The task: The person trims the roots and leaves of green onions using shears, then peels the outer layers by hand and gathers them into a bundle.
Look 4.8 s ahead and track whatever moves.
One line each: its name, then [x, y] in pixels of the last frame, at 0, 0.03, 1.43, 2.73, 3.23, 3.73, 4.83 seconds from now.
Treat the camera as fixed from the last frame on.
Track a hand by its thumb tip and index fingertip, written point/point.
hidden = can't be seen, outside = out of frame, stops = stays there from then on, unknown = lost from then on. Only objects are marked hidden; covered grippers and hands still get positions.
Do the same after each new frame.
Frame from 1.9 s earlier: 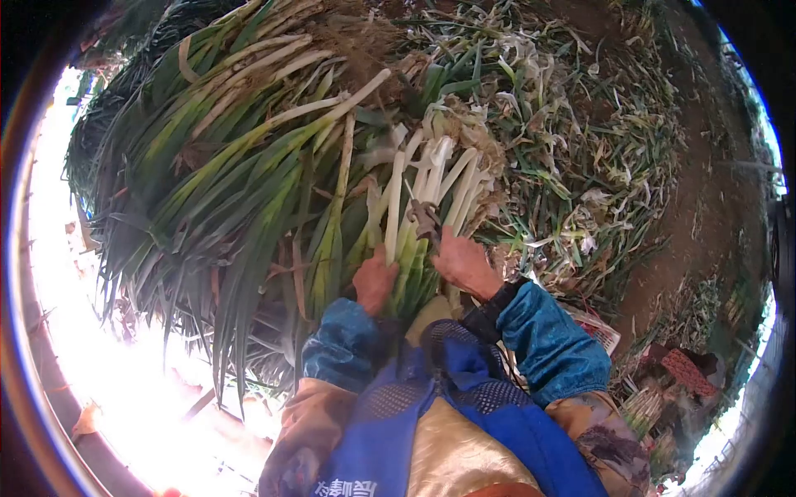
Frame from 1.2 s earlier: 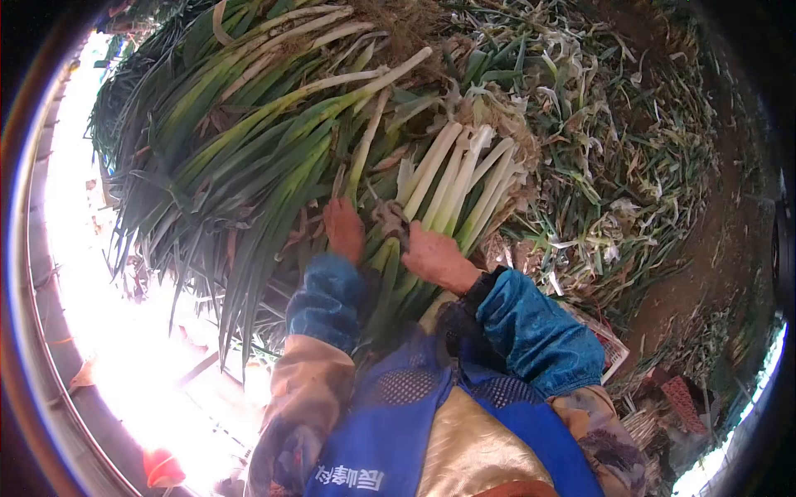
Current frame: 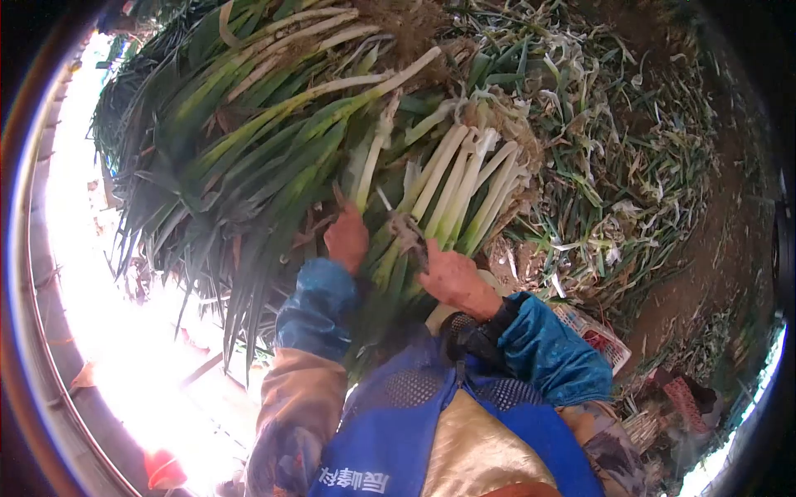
metal hand tool with thin nozzle: [408, 234] [412, 228] [423, 176] [427, 245] [448, 220] [438, 215] [421, 196]
green onion with yellowish stalk: [361, 201] [363, 204] [390, 260] [392, 191] hidden hidden hidden
large leafy green onion: [345, 109] [345, 109] [345, 109] [387, 189] [392, 187] [400, 186] [378, 230]
left hand: [356, 227]/[351, 211] [357, 228]/[353, 212] [386, 288]/[388, 264] [372, 204]/[376, 199] [306, 153]/[299, 145] [400, 203]/[390, 188] [381, 244]/[381, 231]
right hand: [421, 277]/[435, 251] [422, 269]/[436, 243] [441, 207]/[447, 196] [444, 282]/[454, 257] [457, 260]/[469, 241] [451, 251]/[462, 232] [430, 235]/[444, 215]

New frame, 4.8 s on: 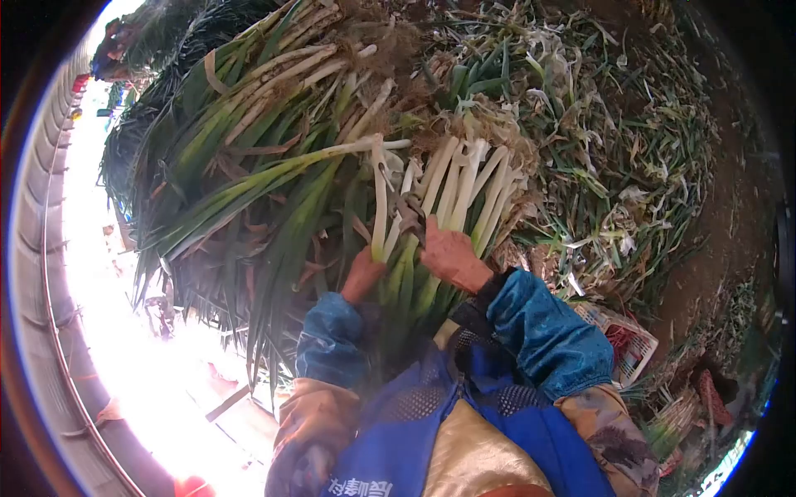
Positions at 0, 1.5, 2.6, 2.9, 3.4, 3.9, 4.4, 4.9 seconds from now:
metal hand tool with thin nozzle: [412, 214] [452, 234] [426, 245] [437, 193] [447, 200] [440, 224] [410, 212] [406, 251]
large leafy green onion: [377, 251] [428, 243] hidden hidden hidden hidden hidden hidden
long curved green onion: [292, 165] [317, 176] [376, 237] [389, 226] [418, 230] [410, 235] hidden hidden
thick green onion: hidden [337, 157] [337, 157] [337, 157] [337, 157] [337, 157] [336, 191] [363, 220]
left hand: [383, 264]/[382, 252] [313, 181]/[310, 174] [377, 254]/[366, 241] [391, 251]/[378, 238] [427, 255]/[408, 240] [396, 238]/[384, 231] [324, 227]/[314, 217] [358, 264]/[350, 244]
right hand: [424, 250]/[436, 229] [464, 274]/[477, 256] [446, 278]/[455, 262] [446, 227]/[458, 213] [458, 235]/[472, 220] [455, 257]/[466, 238] [423, 255]/[436, 229] [430, 288]/[439, 263]

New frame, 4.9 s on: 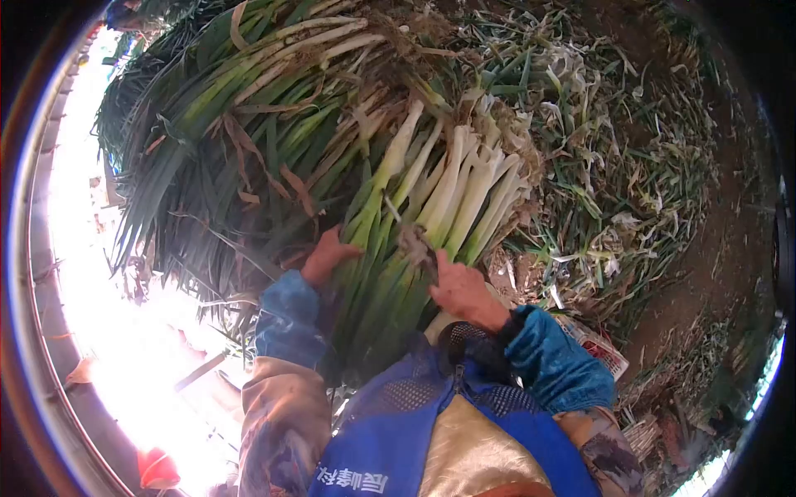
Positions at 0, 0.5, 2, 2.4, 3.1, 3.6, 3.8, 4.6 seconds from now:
metal hand tool with thin nozzle: [414, 244] [428, 241] [457, 199] [471, 217] [377, 216] [436, 223] [440, 216] [402, 213]
thick green onion: [371, 205] [377, 204] [417, 214] hidden hidden hidden hidden hidden
slender green onion: hidden hidden hidden hidden [319, 138] [368, 160] [370, 163] [359, 190]
left hand: [362, 250]/[354, 228] [378, 219]/[365, 212] [418, 242]/[403, 229] [258, 160]/[239, 137] [329, 300]/[327, 275] [340, 200]/[339, 190] [370, 174]/[362, 168] [366, 215]/[352, 201]
right hand: [434, 285]/[445, 261] [440, 285]/[452, 261] [463, 244]/[475, 221] [473, 255]/[489, 233] [395, 263]/[407, 220] [446, 259]/[457, 234] [450, 255]/[462, 231] [425, 255]/[435, 236]

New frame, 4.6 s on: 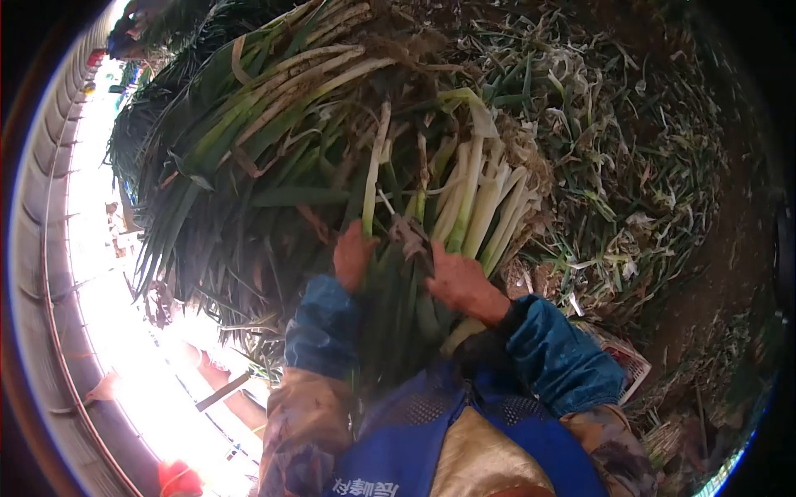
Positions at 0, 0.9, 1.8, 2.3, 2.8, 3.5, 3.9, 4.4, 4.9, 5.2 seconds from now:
metal hand tool with thin nozzle: [409, 239] [388, 198] [499, 233] [472, 242] [450, 257] [452, 261] [455, 248] [460, 230] [452, 202] [471, 211]
slender green onion: [368, 217] [370, 254] [429, 251] [430, 241] [430, 241] [430, 241] hidden hidden hidden hidden
thin green onion: [422, 199] [422, 199] [421, 201] [421, 202] [405, 218] [347, 203] [367, 171] [408, 216] [427, 229] [439, 250]
left hand: [377, 241]/[362, 228] [379, 280]/[373, 269] [435, 273]/[425, 259] [419, 219]/[413, 213] [400, 222]/[405, 226] [318, 145]/[314, 142] [368, 183]/[362, 180] [414, 229]/[406, 223] [429, 241]/[422, 232] [440, 267]/[435, 249]
right hand: [433, 278]/[442, 259] [406, 226]/[415, 209] [500, 269]/[516, 250] [487, 274]/[496, 258] [470, 293]/[479, 273] [470, 294]/[478, 271] [470, 282]/[479, 261] [474, 268]/[483, 245] [465, 236]/[477, 219] [484, 247]/[494, 232]

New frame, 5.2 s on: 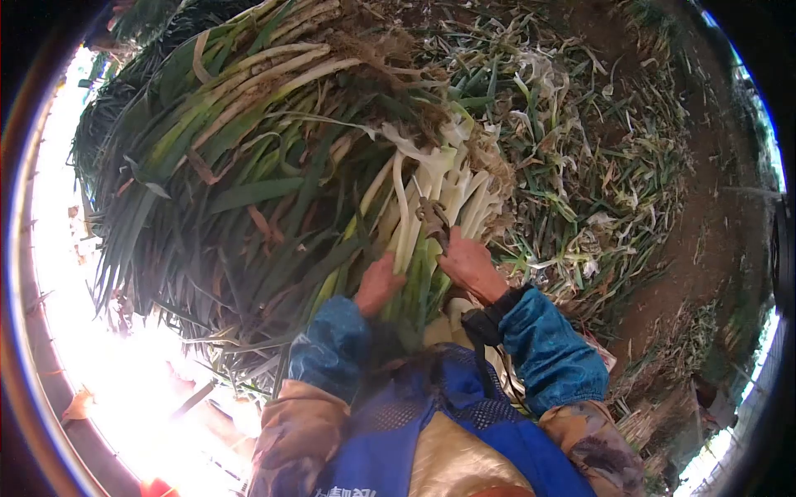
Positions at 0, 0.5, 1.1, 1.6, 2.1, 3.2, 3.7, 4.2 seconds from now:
metal hand tool with thin nozzle: [433, 219] [432, 213] [455, 220] [445, 223] [450, 254] [396, 269] [388, 275] [393, 276]
thin green onion: [399, 258] [398, 280] [411, 262] [407, 250] [388, 246] stops
pair of green onions: hidden hidden hidden hidden hidden [332, 208] [335, 204] [343, 239]
left hand: [401, 276]/[395, 258] [401, 298]/[394, 277] [411, 282]/[405, 265] [405, 278]/[397, 252] [152, 216]/[134, 183] [320, 236]/[317, 228] [326, 232]/[313, 220] [342, 273]/[327, 237]
right hand: [446, 255]/[456, 240] [436, 244]/[453, 228] [460, 250]/[476, 236] [454, 262]/[468, 241] [454, 290]/[468, 268] [414, 306]/[424, 283] [404, 315]/[416, 288] [415, 311]/[423, 284]

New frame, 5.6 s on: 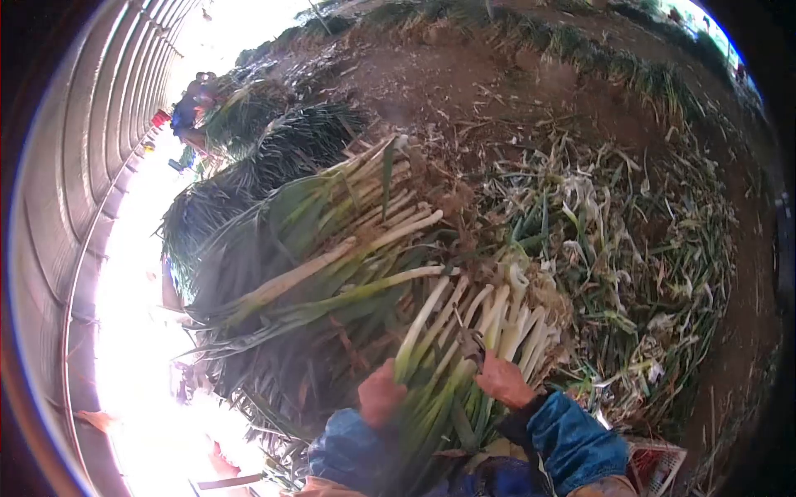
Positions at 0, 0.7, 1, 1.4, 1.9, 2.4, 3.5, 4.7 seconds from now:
metal hand tool with thin nozzle: [471, 347] [437, 379] [456, 370] [472, 380] [467, 398] [454, 412] [485, 341] [500, 358]
pair of green onions: [405, 363] [402, 348] [413, 352] [414, 372] [415, 350] [417, 359] [425, 382] [437, 398]
left hand: [402, 388]/[392, 365] [401, 361]/[395, 356] [409, 366]/[408, 353] [414, 386]/[415, 373] [410, 371]/[400, 362] [416, 374]/[405, 363] [424, 392]/[426, 389] [439, 412]/[443, 402]
right hand: [476, 378]/[486, 363] [452, 403]/[460, 392] [463, 401]/[475, 388] [475, 412]/[490, 397] [476, 424]/[485, 404] [468, 442]/[478, 422] [492, 363]/[500, 357] [502, 381]/[512, 361]

